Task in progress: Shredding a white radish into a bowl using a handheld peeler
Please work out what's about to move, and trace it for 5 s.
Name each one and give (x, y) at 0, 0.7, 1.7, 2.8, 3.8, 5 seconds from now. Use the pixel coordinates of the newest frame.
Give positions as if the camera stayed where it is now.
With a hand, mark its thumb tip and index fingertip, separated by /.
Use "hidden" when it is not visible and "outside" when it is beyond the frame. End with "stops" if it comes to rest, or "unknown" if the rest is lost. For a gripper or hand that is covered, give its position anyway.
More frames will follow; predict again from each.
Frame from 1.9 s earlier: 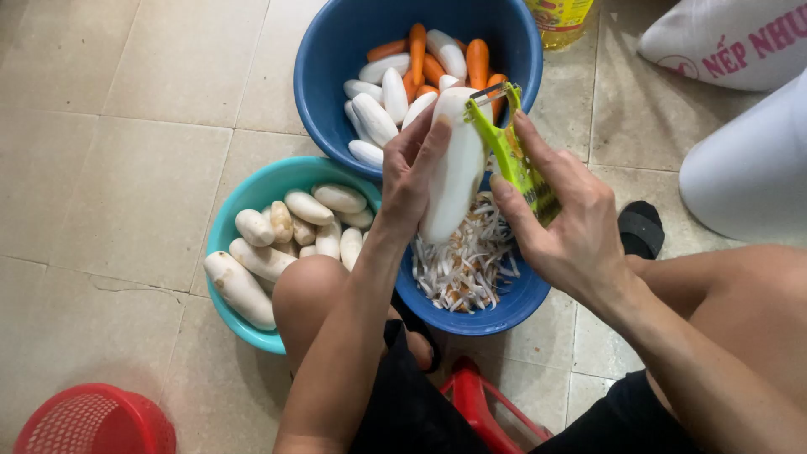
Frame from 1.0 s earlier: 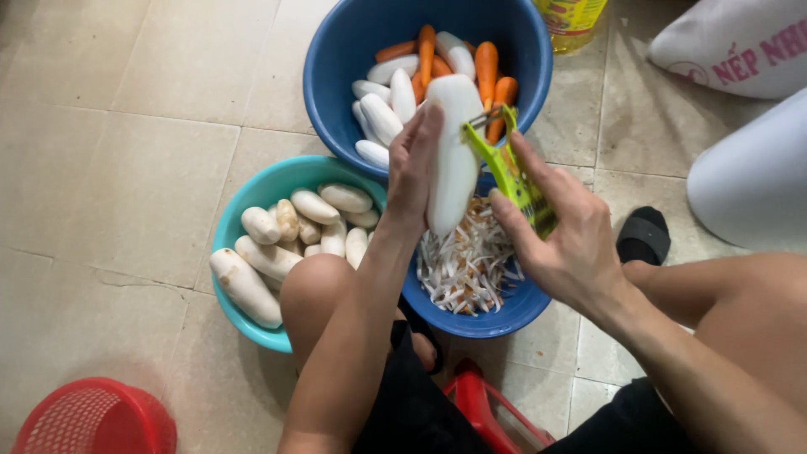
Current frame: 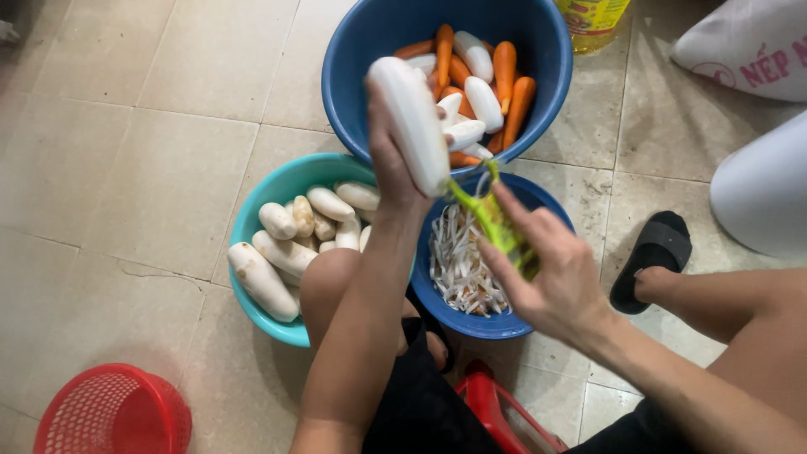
green handheld peeler: (494, 222) (558, 159) (494, 220) (553, 161) (549, 166) (557, 153)
white radish: (411, 125) (492, 165) (416, 124) (488, 168) (489, 161) (491, 162)
left hand: (372, 86)/(454, 46) (494, 142)/(502, 106) (380, 91)/(411, 71) (488, 138)/(499, 94) (487, 130)/(492, 85) (487, 137)/(493, 100)
right hand: (485, 249)/(498, 185) (541, 186)/(561, 114) (484, 242)/(489, 179) (536, 187)/(555, 122) (533, 198)/(556, 127) (540, 181)/(562, 114)

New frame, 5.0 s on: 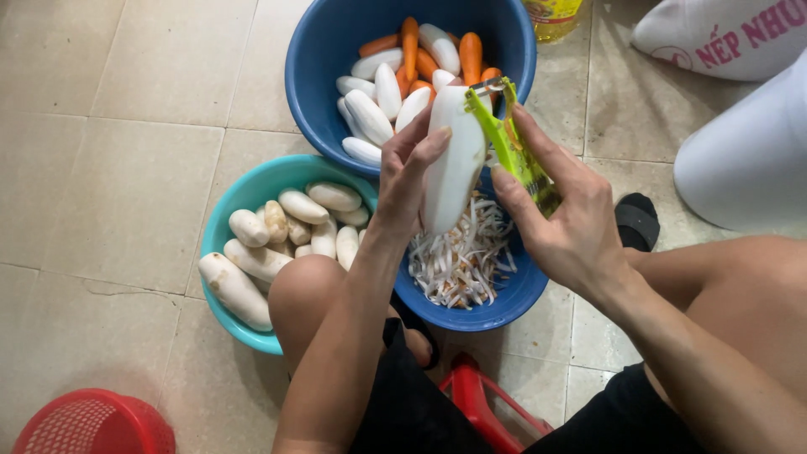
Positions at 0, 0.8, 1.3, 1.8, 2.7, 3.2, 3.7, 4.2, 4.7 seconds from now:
green handheld peeler: (513, 148) (471, 202) (512, 150) (450, 250) (483, 187) (484, 192) (496, 173) (481, 201) (510, 153)
white radish: (453, 159) (400, 131) (453, 160) (367, 111) (433, 140) (423, 142) (444, 153) (408, 139) (456, 164)
left hand: (445, 134)/(451, 95) (371, 101)/(411, 100) (446, 134)/(459, 103) (327, 86)/(354, 61) (415, 113)/(424, 94) (401, 107)/(426, 87) (435, 127)/(437, 92) (380, 98)/(425, 82) (447, 129)/(454, 95)
right hand: (498, 177)/(516, 108) (461, 229)/(474, 162) (499, 177)/(516, 110) (444, 280)/(447, 216) (470, 218)/(488, 145) (473, 220)/(489, 149) (483, 206)/(504, 136) (467, 227)/(482, 157) (495, 183)/(518, 111)

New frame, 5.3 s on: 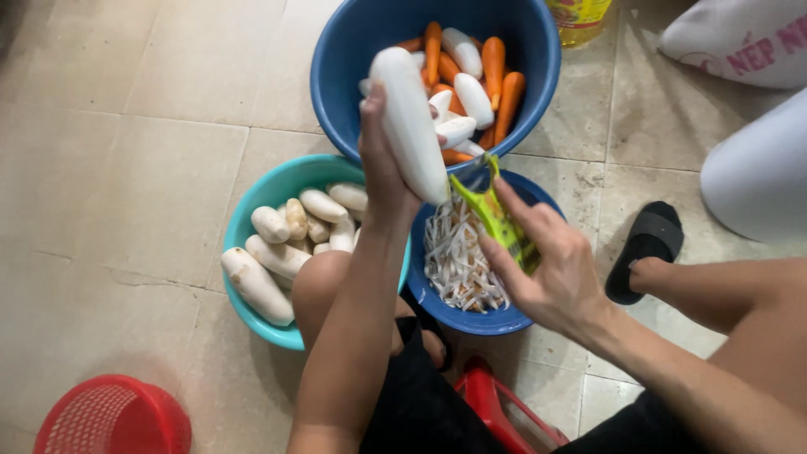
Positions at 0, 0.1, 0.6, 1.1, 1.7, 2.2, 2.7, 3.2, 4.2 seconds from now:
green handheld peeler: (493, 216) (508, 195) (534, 154) (490, 236) (531, 155) (507, 235) (584, 153) (543, 159) (540, 173)
white radish: (411, 124) (432, 137) (480, 165) (397, 117) (481, 168) (413, 125) (437, 189) (413, 69) (407, 22)
thick white radish: (270, 224) (270, 224) (270, 224) (270, 224) (270, 224) (270, 224) (270, 224) (270, 224) (270, 100)
left hand: (375, 90)/(414, 81) (404, 100)/(445, 102) (473, 129)/(484, 92) (357, 90)/(381, 72) (468, 128)/(487, 91) (374, 98)/(402, 76) (437, 168)/(431, 173) (346, 140)/(333, 110) (320, 149)/(255, 110)
right hand: (486, 242)/(500, 176) (494, 220)/(513, 150) (519, 186)/(545, 113) (484, 263)/(492, 199) (513, 188)/(545, 115) (502, 262)/(512, 206) (568, 170)/(588, 116) (527, 174)/(545, 125) (520, 202)/(533, 126)

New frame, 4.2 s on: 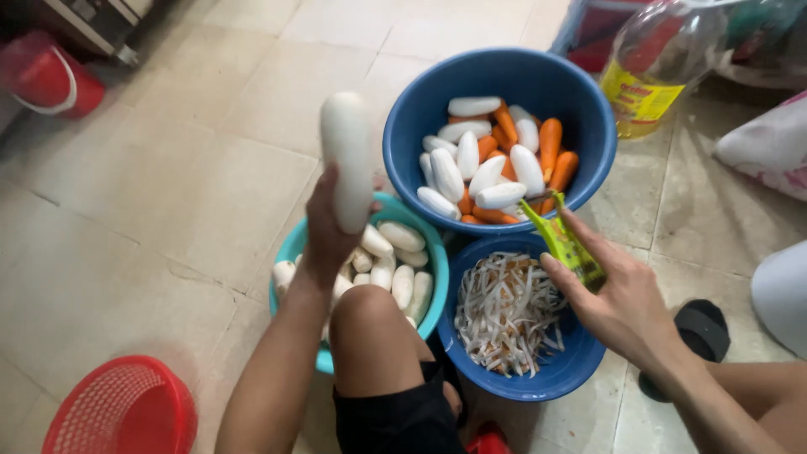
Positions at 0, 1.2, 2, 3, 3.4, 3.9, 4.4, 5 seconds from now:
green handheld peeler: (565, 243) (567, 205) (531, 245) (506, 290) (555, 220) (570, 212) (523, 271) (576, 213)
thick white radish: (348, 160) (510, 218) (485, 193) (441, 167) (504, 213) (514, 221) (454, 174) (520, 225)
left hand: (378, 203)/(337, 166) (505, 189)/(523, 191) (465, 166)/(507, 160) (412, 148)/(441, 135) (496, 186)/(505, 169) (509, 198)/(510, 169) (430, 153)/(465, 148) (517, 202)/(520, 174)
right hand: (547, 265)/(560, 206) (552, 223)/(568, 176) (517, 264)/(534, 210) (500, 315)/(505, 263) (540, 241)/(560, 191) (554, 229)/(576, 179) (515, 295)/(527, 243) (560, 230)/(583, 181)

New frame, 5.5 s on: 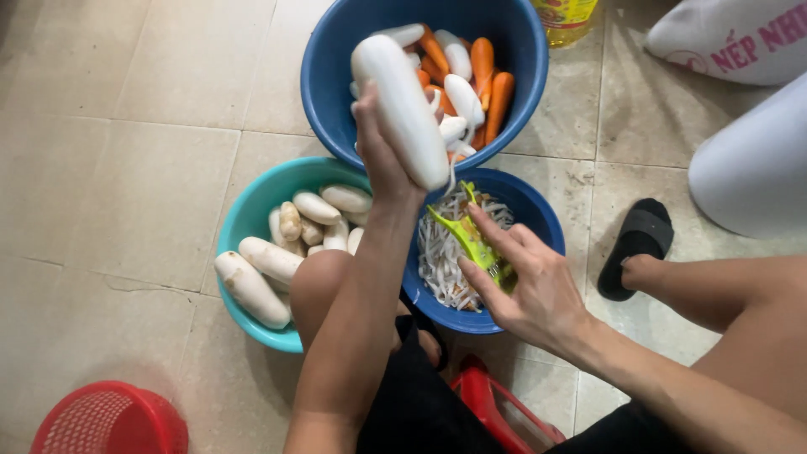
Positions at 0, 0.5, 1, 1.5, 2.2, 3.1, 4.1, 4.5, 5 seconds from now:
green handheld peeler: (473, 238) (531, 145) (524, 154) (495, 198) (538, 139) (533, 154) (480, 228) (491, 201) (536, 138)
thick white radish: (401, 112) (473, 155) (472, 148) (427, 127) (477, 157) (455, 143) (420, 111) (416, 119) (477, 158)
left hand: (370, 90)/(392, 73) (458, 127)/(476, 109) (460, 124)/(469, 97) (401, 99)/(450, 82) (470, 136)/(479, 99) (436, 115)/(458, 87) (391, 93)/(433, 83) (385, 92)/(433, 64) (464, 134)/(479, 102)
right hand: (465, 266)/(474, 205) (515, 176)/(537, 104) (509, 186)/(536, 114) (483, 224)/(498, 159) (519, 167)/(545, 96) (514, 181)/(543, 109) (468, 257)/(485, 189) (481, 229)/(494, 163) (518, 168)/(550, 95)

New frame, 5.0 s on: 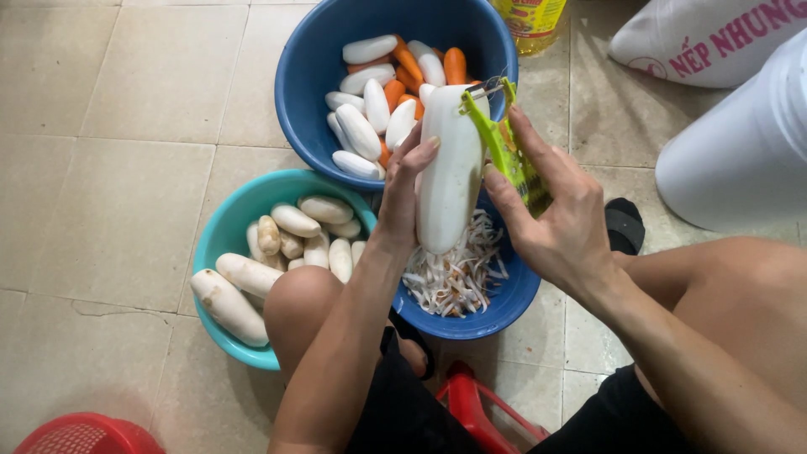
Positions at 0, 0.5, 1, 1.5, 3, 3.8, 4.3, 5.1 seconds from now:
green handheld peeler: (504, 148) (490, 166) (467, 209) (506, 146) (502, 146) (447, 245) (495, 165) (517, 178)
thick white radish: (450, 168) (438, 156) (381, 128) (449, 169) (448, 168) (368, 122) (427, 154) (407, 155)
left hand: (436, 145)/(450, 113) (425, 135)/(432, 103) (349, 107)/(410, 89) (441, 153)/(457, 122) (436, 142)/(451, 119) (326, 103)/(355, 78) (405, 126)/(426, 102) (376, 122)/(429, 100)
right hand: (489, 178)/(516, 106) (477, 201)/(502, 128) (457, 236)/(469, 174) (491, 174)/(511, 107) (487, 173)/(506, 104) (443, 272)/(449, 213) (482, 190)/(495, 126) (522, 186)/(495, 150)

